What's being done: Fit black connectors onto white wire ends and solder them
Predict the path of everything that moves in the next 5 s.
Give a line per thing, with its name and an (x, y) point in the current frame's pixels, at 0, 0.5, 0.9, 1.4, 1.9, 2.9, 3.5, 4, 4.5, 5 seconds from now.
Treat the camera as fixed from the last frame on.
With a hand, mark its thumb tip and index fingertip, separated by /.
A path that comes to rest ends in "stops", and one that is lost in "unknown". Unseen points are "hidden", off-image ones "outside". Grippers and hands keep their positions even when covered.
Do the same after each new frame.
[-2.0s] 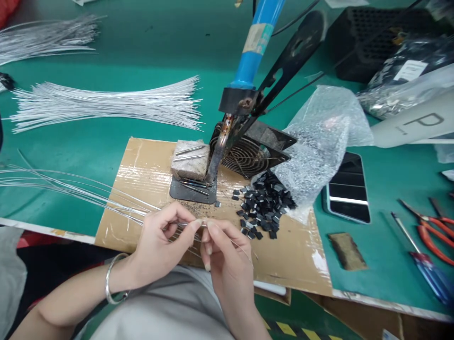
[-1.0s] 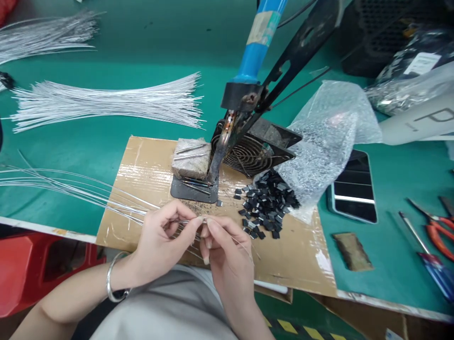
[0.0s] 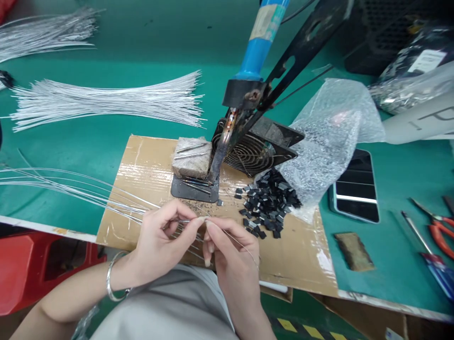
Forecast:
white wire: (106, 198) (107, 198) (107, 198) (107, 198) (107, 199) (106, 202) (107, 200) (110, 195) (114, 191) (116, 187)
small black connector: (220, 202) (220, 202) (220, 202) (220, 202) (220, 202) (220, 202) (222, 203) (218, 203) (213, 203) (207, 204)
thin silver solder wire: (241, 246) (240, 239) (240, 238) (239, 240) (239, 242) (240, 247) (262, 254) (266, 253) (262, 236) (243, 234)
left hand: (198, 218)/(195, 227) (197, 222)/(193, 233) (197, 224)/(193, 233) (197, 220)/(195, 230) (195, 220)/(194, 230) (196, 217)/(195, 225) (194, 213)/(196, 217) (192, 210)/(195, 214) (195, 203)/(196, 207) (199, 206)/(198, 211)
right hand: (209, 223)/(204, 224) (210, 228)/(208, 232) (211, 228)/(209, 234) (212, 227)/(206, 228) (210, 226)/(206, 230) (213, 223)/(206, 220) (224, 205)/(224, 202) (230, 203)/(230, 208) (227, 204)/(227, 202) (211, 201)/(210, 203)

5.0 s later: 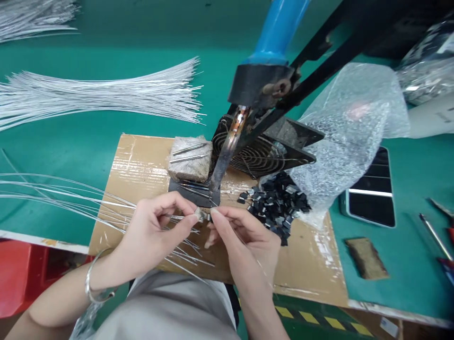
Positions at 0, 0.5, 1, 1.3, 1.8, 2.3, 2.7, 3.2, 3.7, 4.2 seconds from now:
white wire: (101, 201) (102, 200) (100, 200) (100, 198) (99, 195) (103, 190) (102, 188) stops
small black connector: (207, 216) (204, 217) (205, 217) (207, 216) (207, 207) (210, 199) (211, 195) stops
thin silver solder wire: (248, 251) (250, 264) (248, 267) (251, 268) (246, 265) (251, 260) (256, 259) stops
left hand: (198, 217)/(197, 223) (198, 217)/(198, 225) (199, 218)/(198, 225) (199, 212)/(198, 219) (198, 204)/(197, 210) (200, 196)/(200, 202) (200, 193)/(200, 199) stops
right hand: (211, 211)/(210, 213) (209, 214)/(208, 216) (215, 214)/(208, 216) (230, 221)/(224, 203) (221, 226)/(225, 236) (219, 222)/(226, 233) (220, 217)/(227, 228) stops

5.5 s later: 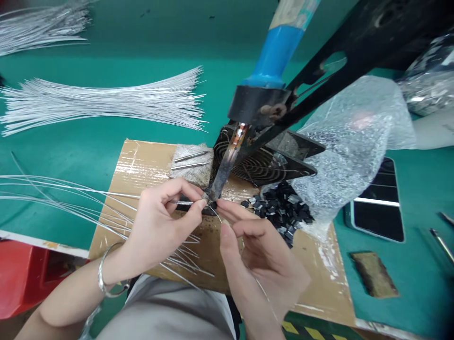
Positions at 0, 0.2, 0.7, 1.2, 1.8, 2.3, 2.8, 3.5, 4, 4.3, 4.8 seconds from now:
thin silver solder wire: (250, 269) (249, 269) (249, 270) (247, 269) (245, 269) (245, 269) (245, 269) (244, 270) stops
right hand: (219, 226)/(224, 236) (219, 227)/(224, 236) (219, 225)/(224, 236) (217, 226)/(222, 236) (219, 228)/(222, 237) (217, 227)/(220, 234) (217, 227)/(220, 234) (216, 225)/(219, 233) (216, 227)/(219, 235) (215, 225)/(219, 233) (216, 224)/(217, 231)

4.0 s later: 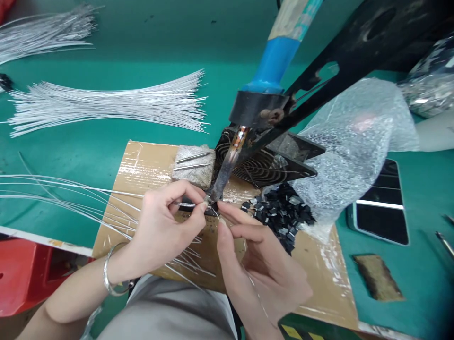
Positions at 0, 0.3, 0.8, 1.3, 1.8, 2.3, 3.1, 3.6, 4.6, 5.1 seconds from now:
small black connector: (214, 206) (213, 206) (214, 206) (214, 207) (213, 207) (213, 206) (213, 208) (208, 210) (201, 203) (201, 203)
thin silver solder wire: (245, 269) (243, 269) (242, 270) (241, 270) (240, 272) (240, 271) (239, 272) (255, 263) (306, 275) (265, 289)
left hand: (201, 203)/(205, 210) (202, 205)/(205, 211) (201, 204)/(206, 211) (200, 205)/(205, 212) (200, 206)/(205, 212) (200, 205)/(205, 213) (201, 206)/(205, 213) (195, 211)/(199, 216) (173, 229)/(181, 229) (170, 246)/(178, 244)
right hand: (218, 227)/(221, 234) (217, 225)/(220, 232) (218, 224)/(219, 230) (217, 224)/(219, 230) (218, 221)/(218, 229) (217, 221)/(218, 229) (217, 221)/(217, 227) (237, 223)/(242, 225) (348, 264)/(283, 262) (219, 239)/(210, 253)

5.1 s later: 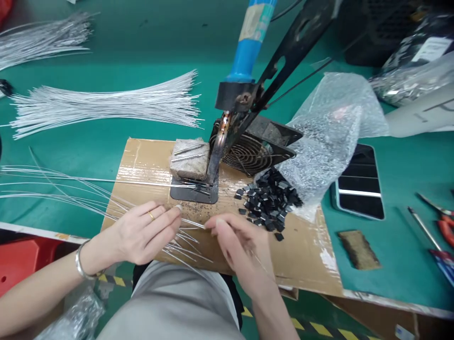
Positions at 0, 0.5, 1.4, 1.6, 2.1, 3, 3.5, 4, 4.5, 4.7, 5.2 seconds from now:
white wire: hidden (102, 204) (105, 195) (106, 193) (108, 189) stops
small black connector: (238, 196) (238, 196) (237, 194) (233, 199) (220, 214) (207, 210) (207, 211) (202, 215) (212, 211) (206, 211) (205, 210)
thin silver solder wire: (257, 258) (239, 256) (271, 250) (268, 258) (262, 241) (249, 242) (248, 242) (245, 255) (250, 243) (248, 244) (245, 244)
left hand: (171, 227)/(179, 228) (191, 223)/(195, 229) (190, 213)/(190, 219) (191, 211)/(191, 219) (194, 208)/(191, 216) (197, 206)/(192, 216) (198, 206)/(193, 214) (200, 205)/(193, 215) (200, 206)/(194, 215) (201, 208)/(197, 220) (202, 207)/(198, 219)
right hand: (216, 219)/(208, 234) (199, 223)/(203, 242) (240, 198)/(239, 199) (240, 205)/(240, 203) (223, 208)/(225, 207) (211, 208)/(208, 207) (210, 209)/(206, 207) (206, 218)/(199, 203) (213, 211)/(209, 207) (210, 211)/(205, 204) (209, 212)/(204, 202)

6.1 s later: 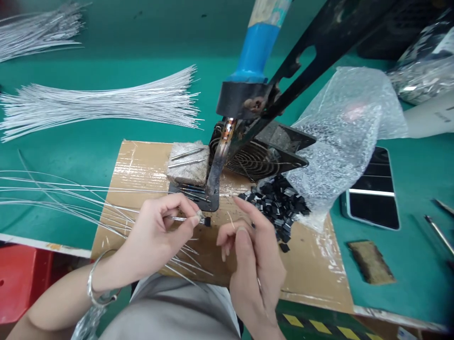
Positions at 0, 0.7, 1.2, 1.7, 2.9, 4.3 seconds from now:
white wire: (98, 202) (100, 194) (102, 189) (101, 188) (98, 187) (95, 187)
small black connector: (207, 221) (207, 204) (209, 199) stops
thin silver solder wire: (255, 274) (249, 263) (254, 256) (255, 257) (253, 259) (250, 259)
left hand: (200, 218)/(197, 227) (198, 204)/(198, 209) (200, 198)/(199, 204) (202, 196)/(202, 202) (199, 196)/(199, 202) (198, 199)/(200, 205)
right hand: (240, 226)/(232, 202) (221, 222)/(223, 237) (222, 215)/(226, 230) (224, 216)/(228, 231) (220, 215)/(224, 231) (221, 216)/(224, 232)

